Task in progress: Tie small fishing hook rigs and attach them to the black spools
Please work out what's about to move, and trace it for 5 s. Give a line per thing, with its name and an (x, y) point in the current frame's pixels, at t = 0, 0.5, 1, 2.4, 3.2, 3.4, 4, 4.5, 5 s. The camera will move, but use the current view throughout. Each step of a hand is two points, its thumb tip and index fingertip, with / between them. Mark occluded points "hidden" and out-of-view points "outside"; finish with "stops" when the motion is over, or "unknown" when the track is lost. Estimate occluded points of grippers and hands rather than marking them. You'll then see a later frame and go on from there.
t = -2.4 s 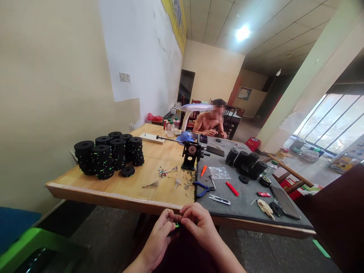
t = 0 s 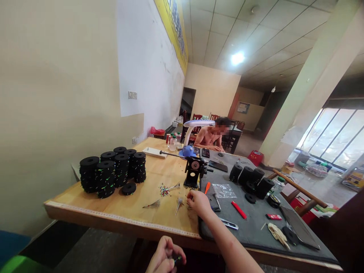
right hand: (190, 200)/(187, 200) (175, 195)/(173, 195) (173, 195)/(171, 196) (183, 249)/(184, 258) (187, 249)/(185, 250) (190, 248)/(184, 243) (184, 254)/(187, 258) (184, 250)/(185, 256) (188, 248)/(187, 255)

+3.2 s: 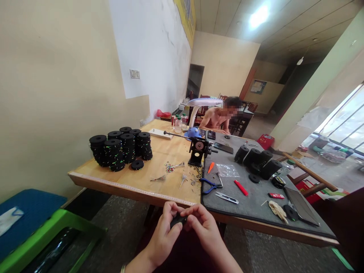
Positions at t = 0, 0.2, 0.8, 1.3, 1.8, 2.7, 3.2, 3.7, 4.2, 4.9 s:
black foam spool with green beads: (178, 221) (180, 222) (180, 224) (178, 223) (180, 219) (182, 226) (183, 224) (177, 225) (179, 227) (180, 229)
left hand: (180, 222)/(181, 214) (180, 223)/(181, 215) (183, 225)/(182, 215) (182, 223)/(179, 212) (181, 219)/(179, 211) (181, 231)/(182, 216) (179, 227)/(181, 212) (180, 227)/(180, 212) (182, 233)/(183, 214) (183, 232)/(183, 218)
right hand: (188, 216)/(187, 217) (191, 216)/(186, 211) (185, 220)/(189, 222) (186, 217)/(187, 221) (189, 215)/(188, 220) (191, 224)/(188, 233) (191, 221)/(187, 225) (189, 226)/(182, 226) (189, 231)/(185, 234) (192, 231)/(184, 235)

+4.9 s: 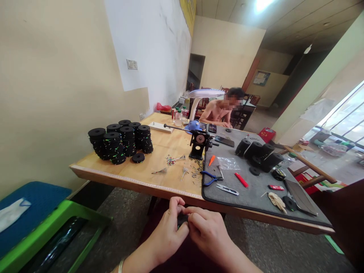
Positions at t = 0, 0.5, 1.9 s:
left hand: (185, 222)/(185, 209) (185, 222)/(185, 210) (186, 209)/(182, 208)

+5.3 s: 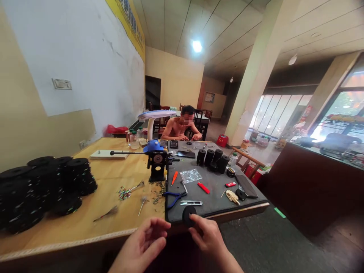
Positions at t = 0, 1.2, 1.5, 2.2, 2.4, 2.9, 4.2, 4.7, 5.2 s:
black foam spool: (189, 216) (156, 272) (170, 261) (212, 210) (214, 205) (216, 201) stops
thin fishing line rig: hidden (156, 259) (152, 244) (133, 241) (127, 242) (150, 241) (150, 242) (148, 243) (154, 242)
left hand: (159, 243)/(156, 229) (162, 245)/(162, 250) (152, 239)/(153, 240) (131, 243)/(131, 240) (128, 242)/(129, 240) (144, 240)/(143, 253) (150, 241)/(150, 238) (148, 234)/(143, 244) (152, 239)/(151, 241)
right hand: (191, 230)/(188, 219) outside (173, 266)/(171, 265) (214, 210)/(209, 201) (217, 204)/(212, 197) (167, 227)/(165, 231) (150, 237)/(153, 244) (154, 247)/(154, 253) (154, 242)/(156, 251)

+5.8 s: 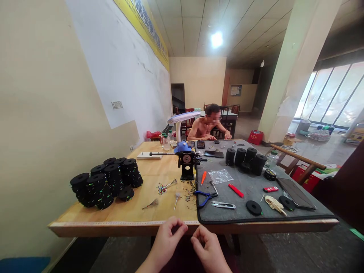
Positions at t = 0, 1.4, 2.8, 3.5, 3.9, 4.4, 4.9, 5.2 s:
thin fishing line rig: (189, 232) (185, 242) (187, 249) (184, 251) (184, 250) (185, 248) (187, 247) (189, 250)
left hand: (188, 224)/(185, 232) (188, 243)/(183, 251) (187, 243)/(185, 247) (185, 244)/(183, 248) (183, 244)/(182, 248) (183, 246)/(185, 250) (185, 247)/(187, 252) (188, 249)/(186, 253)
right hand: (192, 238)/(196, 245) (184, 239)/(190, 247) (186, 241)/(192, 250) (184, 247)/(189, 257) (184, 249)/(190, 256) (186, 244)/(191, 253) (186, 242)/(190, 249) (191, 236)/(195, 245)

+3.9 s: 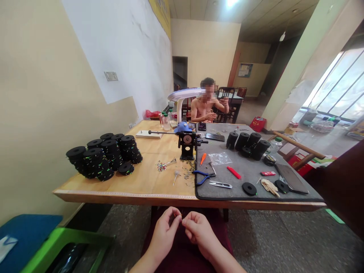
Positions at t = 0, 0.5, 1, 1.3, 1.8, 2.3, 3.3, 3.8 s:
thin fishing line rig: (181, 220) (183, 219) (184, 218) (186, 220) (186, 228) (186, 220) (178, 213) (188, 214)
left hand: (181, 215)/(180, 218) (181, 217)/(183, 220) (182, 218)/(184, 222) (185, 219)/(184, 222) (186, 223)/(185, 223) (187, 218)/(185, 224) (177, 209)/(177, 209) (188, 209)/(185, 216)
right hand: (182, 219)/(187, 225) (183, 216)/(188, 222) (184, 214)/(187, 219) (189, 210)/(192, 216) (189, 210)/(194, 218) (185, 213)/(189, 219) (194, 210)/(198, 214) (193, 216)/(192, 223)

